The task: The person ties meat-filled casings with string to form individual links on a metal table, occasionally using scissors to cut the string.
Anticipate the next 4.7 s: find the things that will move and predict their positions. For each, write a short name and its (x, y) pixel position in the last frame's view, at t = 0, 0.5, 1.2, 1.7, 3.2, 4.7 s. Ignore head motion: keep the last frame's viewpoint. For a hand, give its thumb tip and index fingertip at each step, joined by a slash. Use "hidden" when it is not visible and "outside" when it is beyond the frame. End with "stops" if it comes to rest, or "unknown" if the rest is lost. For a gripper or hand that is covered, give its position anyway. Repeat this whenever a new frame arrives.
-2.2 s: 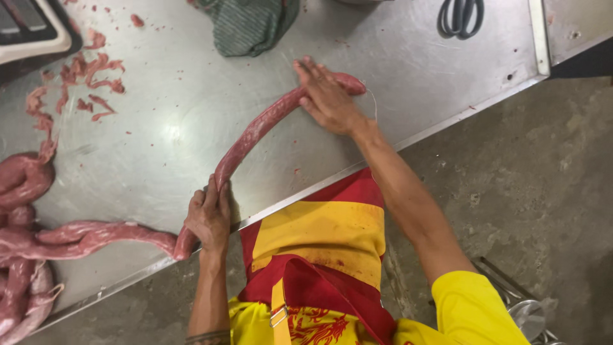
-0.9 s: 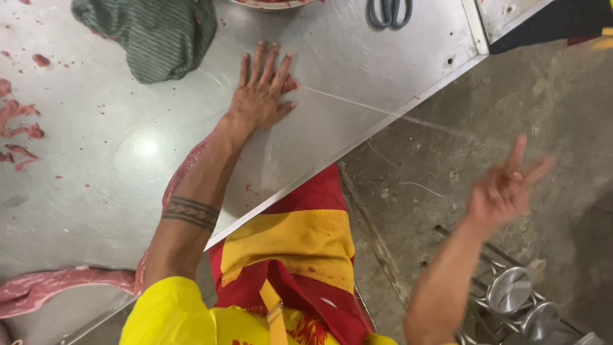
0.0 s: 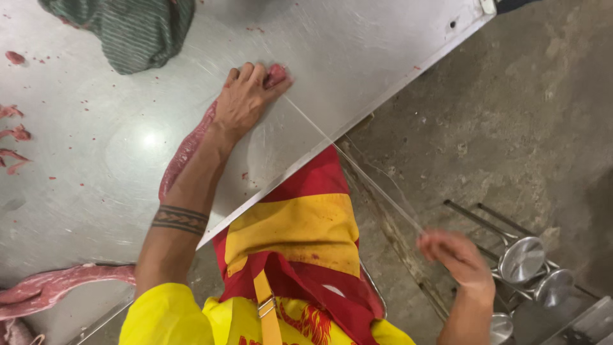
long meat-filled sausage casing: (192, 146) (176, 169) (184, 158) (182, 168) (179, 179) (179, 188)
thin white string: (354, 165) (321, 108) (353, 175) (357, 142) (323, 93) (276, 178)
left hand: (262, 86)/(282, 71) (251, 96)/(241, 52) (248, 102)/(273, 86) (259, 102)/(268, 101) (242, 114)/(224, 75) (226, 118)/(216, 109)
right hand: (434, 240)/(424, 227) (339, 75)/(353, 45) (436, 238)/(427, 224) (454, 204)/(449, 198) (362, 63)/(373, 42) (344, 218)/(335, 184)

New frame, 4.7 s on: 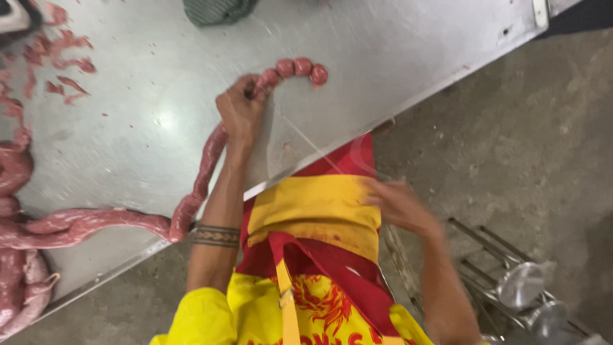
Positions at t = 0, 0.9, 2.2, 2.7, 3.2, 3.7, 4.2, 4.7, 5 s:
long meat-filled sausage casing: (213, 149) (209, 171) (243, 123) (243, 108) (246, 126) (220, 165) (242, 154) (227, 110) (221, 109)
thin white string: (316, 149) (329, 141) (313, 103) (347, 187) (327, 112) (365, 169) (333, 156) (334, 139) (396, 151)
left hand: (270, 88)/(262, 78) (257, 106)/(245, 89) (245, 128)/(206, 96) (235, 126)/(227, 105) (247, 138)/(239, 133) (260, 139)/(258, 132) (250, 169)/(240, 151) (285, 95)/(294, 72) (280, 93)/(295, 86)
right hand: (369, 202)/(363, 168) (275, 159)/(265, 123) (317, 78)/(320, 82) (458, 256)/(441, 247) (356, 96)/(368, 72) (462, 233)/(456, 227) (349, 118)/(365, 83) (404, 121)/(421, 92) (441, 241)/(433, 236)

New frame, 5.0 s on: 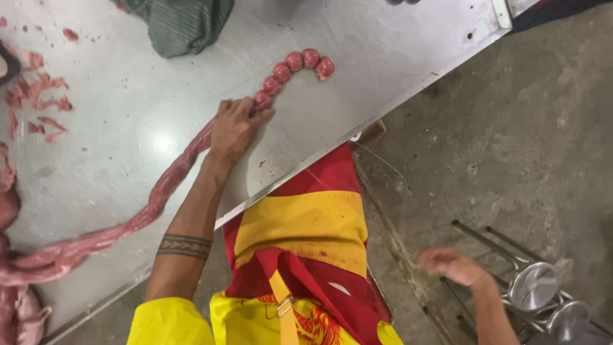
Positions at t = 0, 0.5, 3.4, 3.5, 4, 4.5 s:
long meat-filled sausage casing: (199, 144) (188, 170) (226, 157) (226, 157) (260, 127) (239, 132)
thin white string: (383, 161) (310, 99) (322, 148) stops
left hand: (254, 122)/(269, 114) (240, 110)/(218, 86) unknown
right hand: (436, 248)/(428, 243) (337, 87)/(346, 66) (411, 122)/(411, 114) (409, 110)/(410, 106) (345, 72)/(347, 67) (318, 66)/(311, 41)

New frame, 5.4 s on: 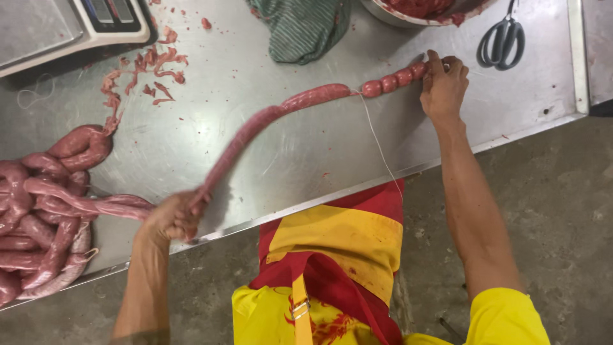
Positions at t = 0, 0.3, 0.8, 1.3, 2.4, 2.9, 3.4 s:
long meat-filled sausage casing: (311, 97) (306, 111) (305, 113) (279, 135) (270, 128) (270, 130) (259, 149)
thin white string: (379, 146) (379, 146) (379, 146) (379, 146) (407, 147) (448, 155) (324, 143)
left hand: (197, 187)/(200, 197) (244, 199)/(227, 186) (243, 204)/(243, 189) (225, 203)/(220, 193) (335, 107)/(350, 99) (331, 122)/(353, 98) (328, 111)/(323, 95)
right hand: (427, 79)/(427, 56) (402, 83)/(416, 53) (255, 162)/(243, 132) (280, 118)/(279, 82) (457, 185)/(495, 183) (581, 233)/(601, 221) (333, 204)/(345, 168)

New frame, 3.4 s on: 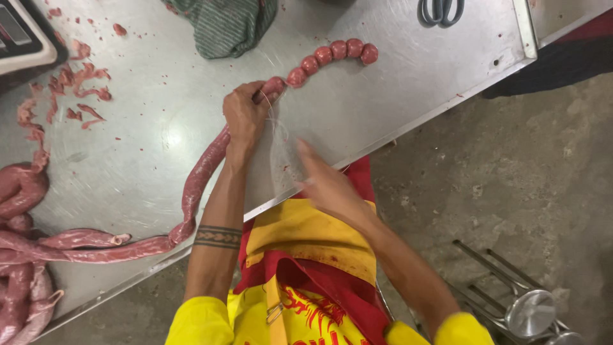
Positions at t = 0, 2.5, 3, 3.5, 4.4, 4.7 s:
long meat-filled sausage casing: (216, 149) (245, 115) (246, 120) (229, 100) (221, 111) (230, 95)
thin white string: (280, 129) (372, 207) (325, 117) (357, 200) (323, 163) (366, 212)
left hand: (277, 94)/(268, 79) (234, 129)/(256, 115) (239, 142)/(210, 113) (220, 122)/(203, 109) (211, 134)/(198, 124) (219, 135)/(220, 119)
right hand: (306, 188)/(309, 149) (457, 277)/(447, 271) (363, 82)/(367, 67) (472, 279)/(452, 269) (324, 220)/(313, 192) (470, 257)/(456, 248)

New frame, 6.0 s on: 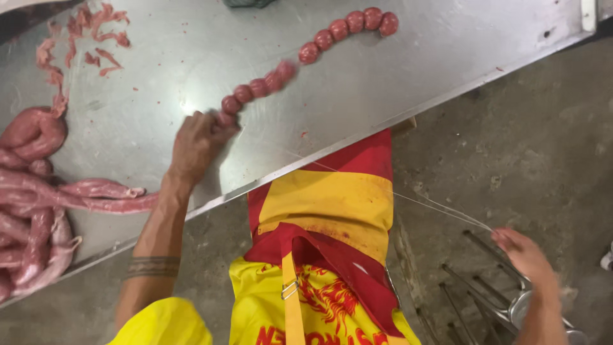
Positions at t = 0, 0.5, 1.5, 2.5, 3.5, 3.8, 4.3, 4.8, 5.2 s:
long meat-filled sausage casing: (243, 94) (237, 93) (237, 92) (238, 99) (264, 104) (264, 104) (258, 114) (262, 90) (262, 87)
thin white string: (383, 191) (367, 128) hidden (351, 99) (294, 157) (268, 108) (279, 173) (381, 197) (372, 155)
left hand: (234, 135)/(237, 135) (214, 123)/(211, 123) (221, 123)/(224, 116) (208, 114)/(200, 93) (274, 132)/(286, 130) (239, 59)/(234, 60) (240, 128)/(235, 127) (217, 93)/(225, 102) (212, 131)/(209, 122)
right hand: (484, 238)/(478, 228) (363, 38)/(375, 5) (265, 78)/(267, 70) (403, 57)/(413, 43) (285, 204)/(299, 154) (260, 166)/(270, 131) (319, 196)/(324, 161) (460, 243)/(450, 232) (503, 45)/(512, 41)

